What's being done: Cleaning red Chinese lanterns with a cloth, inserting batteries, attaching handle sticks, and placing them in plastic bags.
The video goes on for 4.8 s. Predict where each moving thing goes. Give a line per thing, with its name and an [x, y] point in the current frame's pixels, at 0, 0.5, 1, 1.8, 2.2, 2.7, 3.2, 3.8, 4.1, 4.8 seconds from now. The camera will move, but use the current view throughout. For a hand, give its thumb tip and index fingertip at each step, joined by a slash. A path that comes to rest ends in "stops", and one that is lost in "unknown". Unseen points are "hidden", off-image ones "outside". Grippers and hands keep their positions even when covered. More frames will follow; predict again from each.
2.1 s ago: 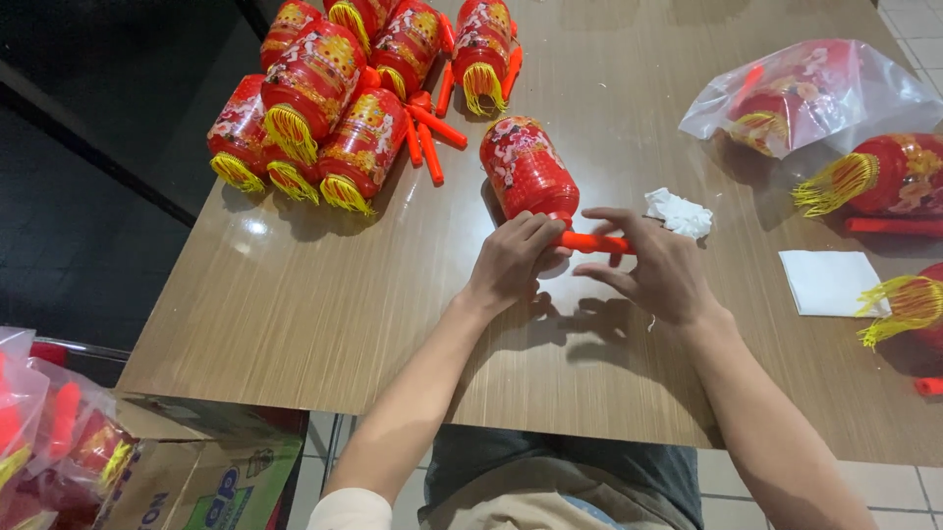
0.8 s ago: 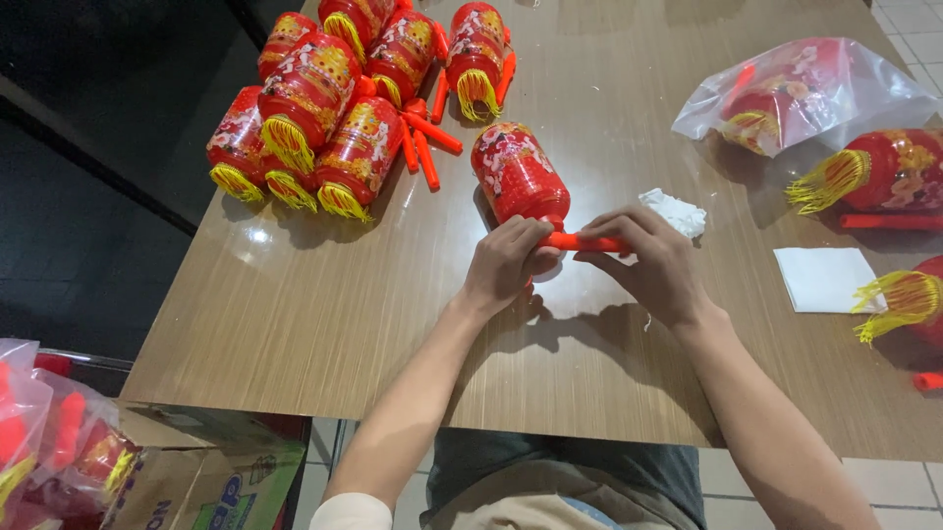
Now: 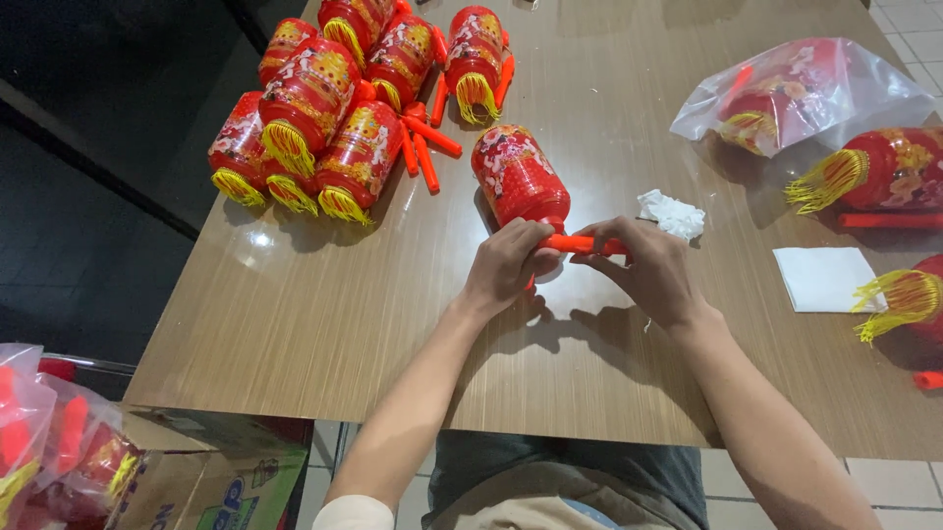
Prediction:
red handle stick: [586, 244] [587, 239] [602, 230] [499, 215] [507, 217] [510, 220] [511, 220] [529, 208] [575, 225] [640, 229]
blue and white battery: hidden hidden hidden hidden [606, 273] [592, 280] [592, 280] [599, 270] [581, 290] [581, 290]
blue and white battery: hidden hidden hidden [629, 228] [632, 274] [645, 230] [631, 246] [614, 266] [605, 276] [605, 276]
left hand: [560, 257]/[554, 240] [561, 252]/[552, 236] [572, 318]/[560, 257] [457, 197]/[478, 198] [475, 196]/[490, 198] [481, 200]/[494, 202] [480, 200]/[497, 202] [501, 203]/[508, 198] [555, 230]/[558, 210] [545, 265]/[567, 218]
right hand: [583, 254]/[590, 242] [575, 247]/[576, 225] [616, 219]/[634, 193] [597, 230]/[602, 231] [594, 293]/[601, 270] [643, 239]/[625, 229] [608, 243]/[589, 223] [566, 272]/[597, 240] [580, 238]/[589, 213] [637, 221]/[633, 218]

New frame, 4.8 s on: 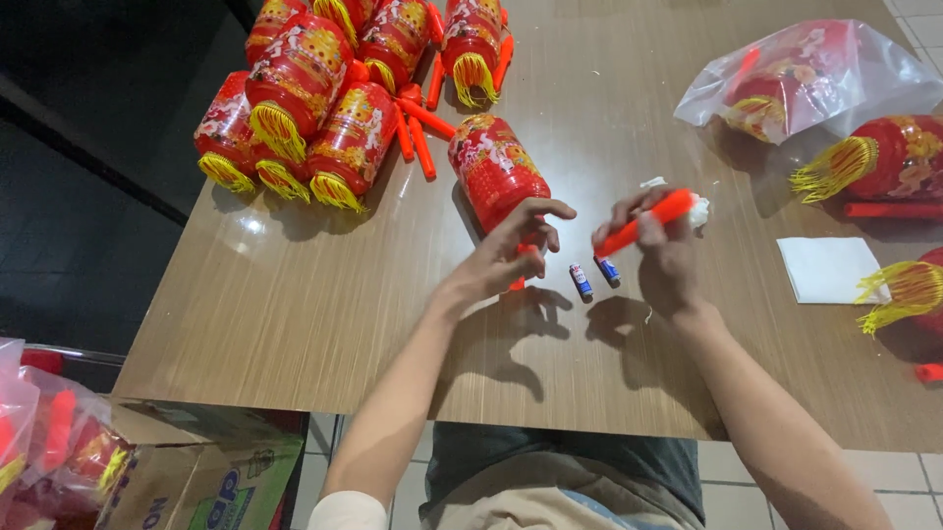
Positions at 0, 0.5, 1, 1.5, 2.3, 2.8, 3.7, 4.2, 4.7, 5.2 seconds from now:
red handle stick: [644, 222] [600, 247] [620, 221] [615, 239] [617, 235] [612, 233] [602, 238] [599, 242] [589, 243] [622, 217]
left hand: [547, 260]/[569, 211] [565, 275]/[560, 161] [561, 231]/[563, 203] [556, 231]/[564, 209] [555, 238]/[564, 215] [554, 235]/[562, 212] [551, 233]/[560, 213] [555, 243]/[565, 225] [555, 244]/[555, 232] [477, 206]/[524, 139]
right hand: [641, 214]/[637, 211] [559, 252]/[568, 238] [596, 226]/[609, 187] [602, 245]/[596, 226] [603, 243]/[605, 223] [604, 244]/[610, 217] [599, 238]/[606, 235] [603, 217]/[610, 259] [600, 236]/[602, 248] [655, 206]/[643, 225]

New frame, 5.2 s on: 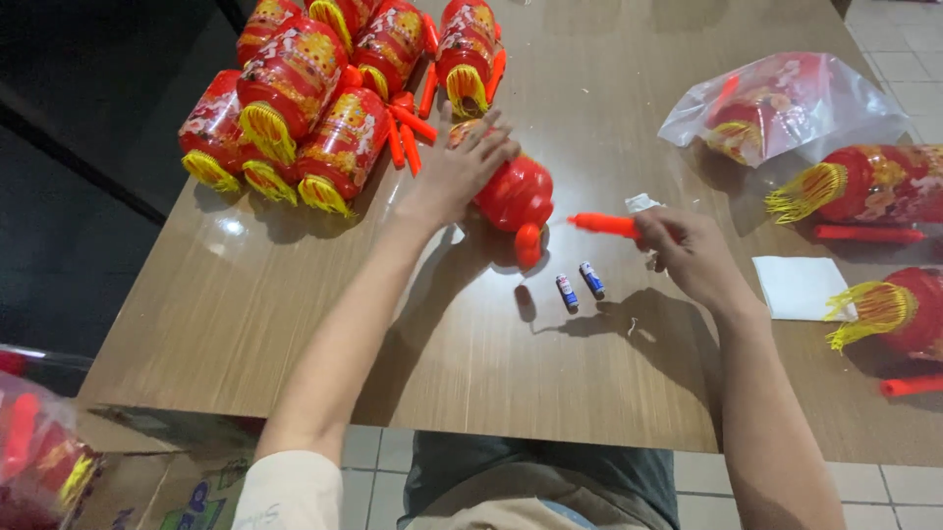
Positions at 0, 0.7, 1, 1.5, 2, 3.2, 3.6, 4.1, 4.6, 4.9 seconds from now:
red lantern with yellow tassel: [502, 181] [664, 30] outside [629, 80] stops
red handle stick: [614, 225] [713, 21] outside [666, 49] [637, 115] stops
red lantern with yellow tassel: [466, 46] [466, 46] [466, 46] [466, 46] [522, 47] [482, 209] [511, 213] [507, 217] [507, 216] [490, 204]
crumpled white tissue: [644, 209] [644, 209] [644, 209] [644, 209] [644, 209] [626, 208] [577, 149] [514, 164] [530, 176] [533, 222]
red handle stick: [494, 75] [494, 75] [494, 75] [494, 75] [544, 85] hidden hidden hidden hidden hidden
left hand: [466, 213]/[514, 150] [666, 42]/[621, 57] [636, 28]/[618, 19] [597, 30]/[588, 28] [547, 76]/[510, 25] [470, 178]/[470, 176] [484, 181]/[498, 172] [467, 186]/[506, 183] [486, 187]/[516, 196] [452, 180]/[501, 186]
right hand: [640, 217]/[628, 236] [673, 90]/[689, 85] [620, 82]/[650, 65] [622, 92]/[654, 43] [540, 99]/[543, 89] [604, 218]/[599, 186] [557, 159]/[573, 114] [498, 263]/[507, 168] [516, 273]/[528, 176] [504, 301]/[529, 210]

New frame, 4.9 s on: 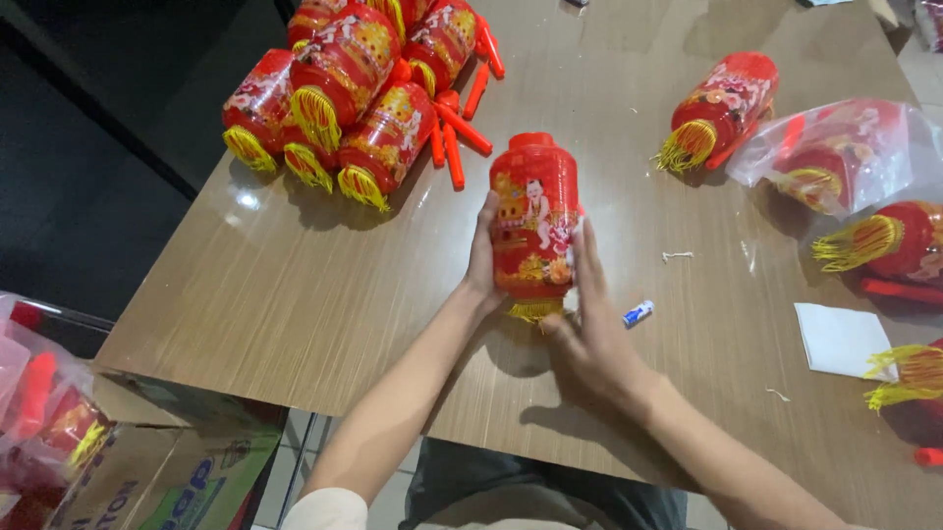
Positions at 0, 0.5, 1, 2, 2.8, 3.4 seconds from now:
red lantern with yellow tassel: [533, 218] [556, 223] [545, 233] [518, 211] [520, 216] [529, 218]
crumpled white tissue: [576, 243] [594, 172] [586, 174] [556, 216] [580, 270] [593, 266]
red handle stick: hidden hidden hidden hidden [580, 234] [590, 214]
left hand: [493, 186]/[541, 197] [510, 192]/[551, 198] [505, 193]/[560, 201] [457, 192]/[528, 189] [475, 179]/[527, 187] [485, 194]/[529, 197]
right hand: [538, 326]/[575, 229] [585, 232]/[595, 156] [553, 244]/[579, 156] [582, 267]/[554, 220] [562, 284]/[557, 265] [584, 262]/[585, 243]

